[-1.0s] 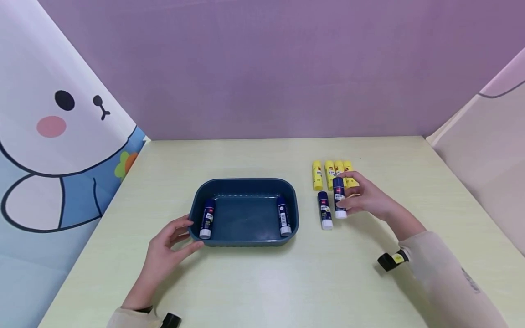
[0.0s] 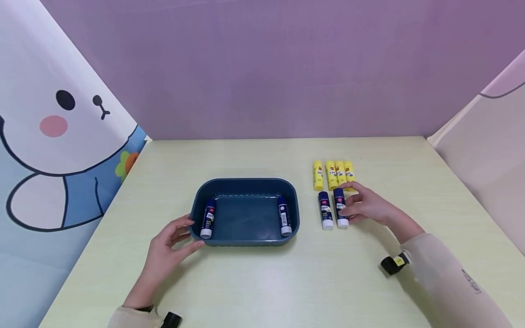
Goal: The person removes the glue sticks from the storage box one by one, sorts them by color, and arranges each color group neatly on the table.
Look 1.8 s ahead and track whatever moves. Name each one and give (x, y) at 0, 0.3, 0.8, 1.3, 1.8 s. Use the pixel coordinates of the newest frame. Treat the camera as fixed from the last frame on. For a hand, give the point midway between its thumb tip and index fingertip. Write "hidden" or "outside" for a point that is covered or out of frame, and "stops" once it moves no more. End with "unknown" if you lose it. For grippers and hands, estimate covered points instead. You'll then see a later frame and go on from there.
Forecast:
right hand: (339, 201) (337, 203) (337, 203) (342, 198) (335, 191)

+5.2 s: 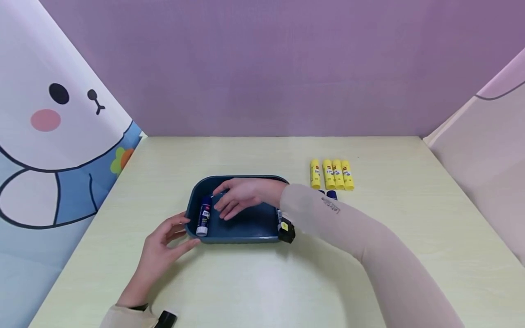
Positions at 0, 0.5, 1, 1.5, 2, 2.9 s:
blue glue stick with white base: (204, 217) (204, 217) (209, 221) (211, 220) (215, 219) (231, 198)
right hand: (213, 200) (211, 199) (206, 208) (205, 205) (206, 204) (225, 179)

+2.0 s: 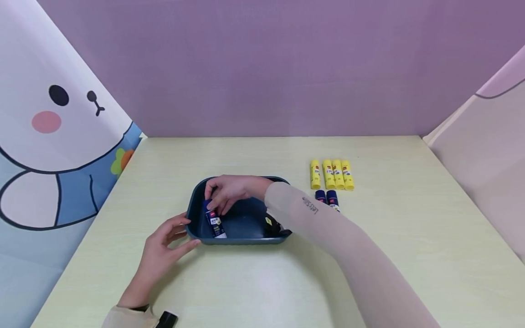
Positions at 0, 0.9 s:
blue glue stick with white base: (215, 220) (231, 198)
right hand: (206, 204) (224, 180)

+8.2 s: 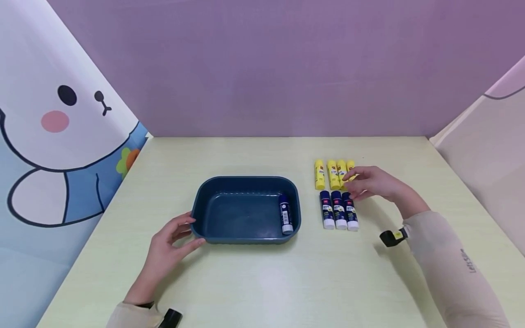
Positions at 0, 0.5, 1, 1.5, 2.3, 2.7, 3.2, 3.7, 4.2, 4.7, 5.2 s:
blue glue stick with white base: (285, 214) (285, 214) (285, 214) (285, 214) (285, 214) (285, 220) (247, 210) (228, 209) (230, 210) (224, 209) (231, 214)
right hand: (344, 185) (332, 185) (316, 188) (298, 189) (268, 205) (256, 214) (246, 200) (236, 195) (231, 195) (226, 197) (219, 206)

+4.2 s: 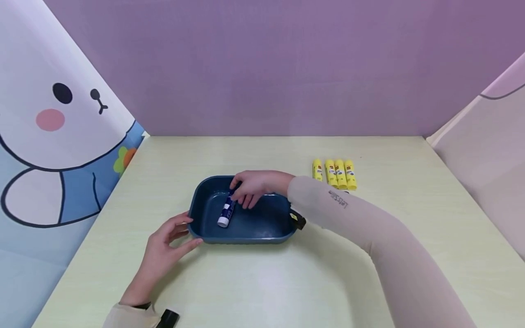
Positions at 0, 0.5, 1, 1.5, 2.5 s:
right hand: (229, 194) (224, 196) (217, 206) (223, 210) unknown

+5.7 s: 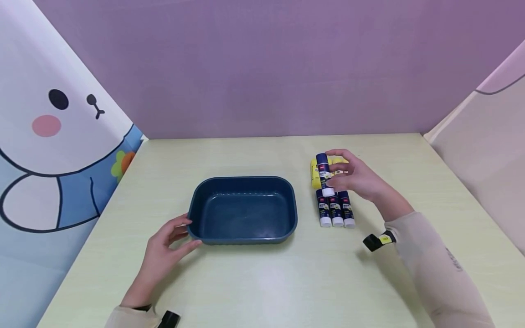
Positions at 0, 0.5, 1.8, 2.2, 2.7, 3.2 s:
blue glue stick with white base: (325, 175) (336, 178) (355, 195) (359, 202) (358, 209) hidden
right hand: (326, 168) (337, 172) (356, 188) (359, 195) (357, 201) unknown

